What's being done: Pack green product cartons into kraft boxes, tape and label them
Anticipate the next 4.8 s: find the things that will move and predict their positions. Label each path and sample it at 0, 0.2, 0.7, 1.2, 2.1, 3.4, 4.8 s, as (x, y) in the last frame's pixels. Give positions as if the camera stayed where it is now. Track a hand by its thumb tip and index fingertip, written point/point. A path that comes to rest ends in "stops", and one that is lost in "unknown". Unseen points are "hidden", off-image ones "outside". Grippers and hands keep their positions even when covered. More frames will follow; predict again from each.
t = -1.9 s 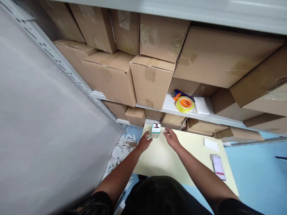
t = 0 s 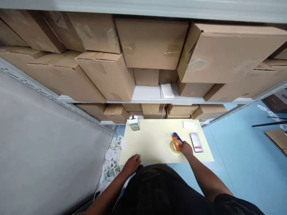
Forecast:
left hand: (140, 160)/(141, 158) (147, 165)/(148, 164) (149, 172)/(149, 169) outside outside unknown
right hand: (180, 145)/(181, 145) (180, 145)/(182, 145) (179, 141)/(179, 137) (138, 161)/(139, 155) outside unknown

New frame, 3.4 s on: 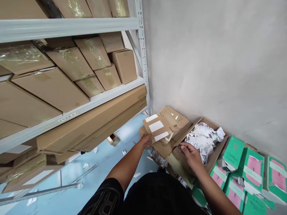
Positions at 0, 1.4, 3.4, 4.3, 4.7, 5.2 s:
kraft box with white labels: (157, 128) (190, 214) hidden hidden hidden hidden
left hand: (155, 133)/(153, 134) (166, 167)/(173, 158) unknown
right hand: (182, 145)/(180, 144) outside unknown

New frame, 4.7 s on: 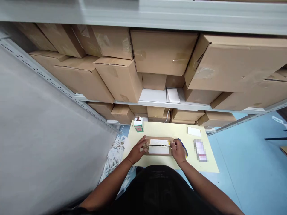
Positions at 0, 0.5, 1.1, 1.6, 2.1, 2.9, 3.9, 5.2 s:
blue and orange tape dispenser: (183, 148) (180, 149) (180, 149) (189, 147) (163, 141) (161, 143) (159, 148) (160, 141)
kraft box with white labels: (159, 146) (160, 145) (160, 146) (161, 145) (158, 147) (153, 151) (157, 155) (158, 148)
left hand: (148, 148)/(149, 140) (150, 144)/(150, 140) (151, 147)/(154, 146) (156, 149)/(157, 149) unknown
right hand: (172, 142)/(172, 142) (182, 148)/(183, 144) (181, 151)/(183, 151) (190, 148)/(192, 144) (166, 146)/(162, 137) (165, 148)/(161, 137) (165, 153)/(159, 142) (166, 146)/(161, 135)

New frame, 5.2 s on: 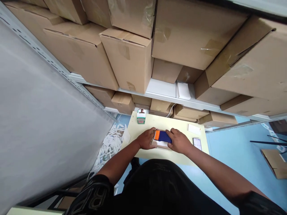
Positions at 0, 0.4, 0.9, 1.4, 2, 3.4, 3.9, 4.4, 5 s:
blue and orange tape dispenser: (163, 137) (169, 139) (189, 145) (197, 146) (187, 156) (183, 145) stops
kraft box with white labels: (161, 143) (164, 144) (166, 140) (167, 140) (165, 141) (166, 139) (162, 138) (164, 137) (163, 144)
left hand: (156, 149)/(159, 130) (156, 149)/(159, 130) (154, 148)/(158, 130) (154, 148)/(158, 130) (152, 149)/(156, 130) (154, 142)/(153, 132) (150, 135)/(149, 137) (150, 137)/(150, 136) (152, 147)/(149, 137)
right hand: (170, 143)/(166, 131) (177, 146)/(172, 133) (198, 152)/(192, 138) (201, 152)/(199, 141) (185, 151)/(185, 148) (182, 142)/(176, 139) (176, 141)/(173, 142) (170, 148)/(174, 139) (174, 160)/(172, 146)

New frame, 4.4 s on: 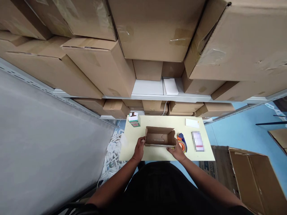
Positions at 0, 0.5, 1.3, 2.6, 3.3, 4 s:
kraft box with white labels: (160, 137) (160, 145) (159, 144) (149, 158) outside outside
left hand: (144, 140)/(145, 139) (148, 150)/(145, 139) (145, 143)/(143, 141) (137, 179)/(135, 171) unknown
right hand: (168, 147)/(171, 138) (173, 159)/(170, 145) unknown

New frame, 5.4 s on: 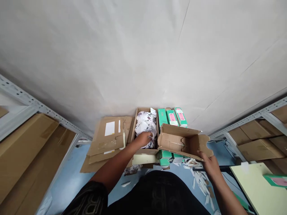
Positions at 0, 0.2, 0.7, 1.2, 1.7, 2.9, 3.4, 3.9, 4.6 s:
green and white product carton: (277, 180) (277, 180) (277, 180) (277, 180) (277, 180) (277, 180) (277, 180) (279, 173) outside
kraft box with white labels: (181, 143) (181, 142) (181, 142) (191, 143) (204, 144) outside outside outside outside
wad of white paper filler: (148, 135) (147, 133) (147, 125) (175, 130) (190, 142) outside outside outside outside
left hand: (151, 139)/(153, 137) (145, 130)/(146, 128) (149, 125)/(148, 124) (160, 132)/(164, 132) (178, 138)/(178, 125) (282, 196)/(281, 187) outside/(283, 177) outside outside

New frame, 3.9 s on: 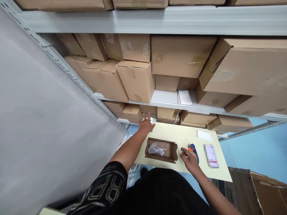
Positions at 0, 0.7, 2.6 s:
green and white product carton: (152, 122) (150, 125) (162, 148)
wad of white paper filler: (156, 149) (156, 149) (161, 159)
left hand: (154, 125)/(148, 115) (140, 122)/(138, 117) unknown
right hand: (180, 153)/(180, 148) (177, 143)/(176, 141) (178, 149)/(178, 149)

